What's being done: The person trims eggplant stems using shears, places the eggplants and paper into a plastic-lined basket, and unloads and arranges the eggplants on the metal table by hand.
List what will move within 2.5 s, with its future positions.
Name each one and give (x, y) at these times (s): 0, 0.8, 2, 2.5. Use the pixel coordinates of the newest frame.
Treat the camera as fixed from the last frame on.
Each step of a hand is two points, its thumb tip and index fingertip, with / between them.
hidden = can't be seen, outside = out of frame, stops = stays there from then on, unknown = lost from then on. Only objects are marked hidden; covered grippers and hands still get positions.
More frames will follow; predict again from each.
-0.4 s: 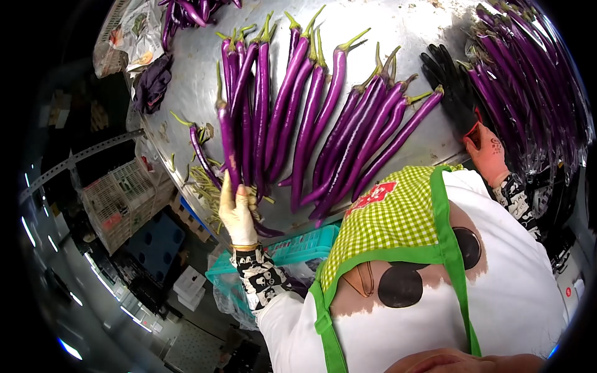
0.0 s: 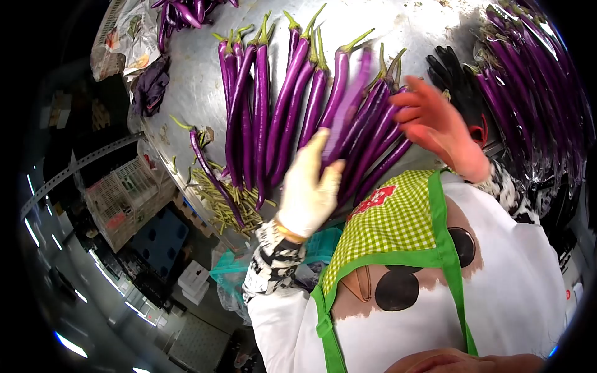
short purple eggplant: (347, 110) (339, 109) (199, 167) (211, 194)
long purple eggplant: (309, 124) (386, 126) (384, 139) (363, 134)
left hand: (335, 164)/(321, 134) (339, 131)/(330, 98) (207, 168)/(189, 160) (340, 176)/(319, 142)
right hand: (412, 128)/(404, 87) (376, 106)/(358, 106) (383, 130)/(366, 124) (370, 121)/(353, 116)

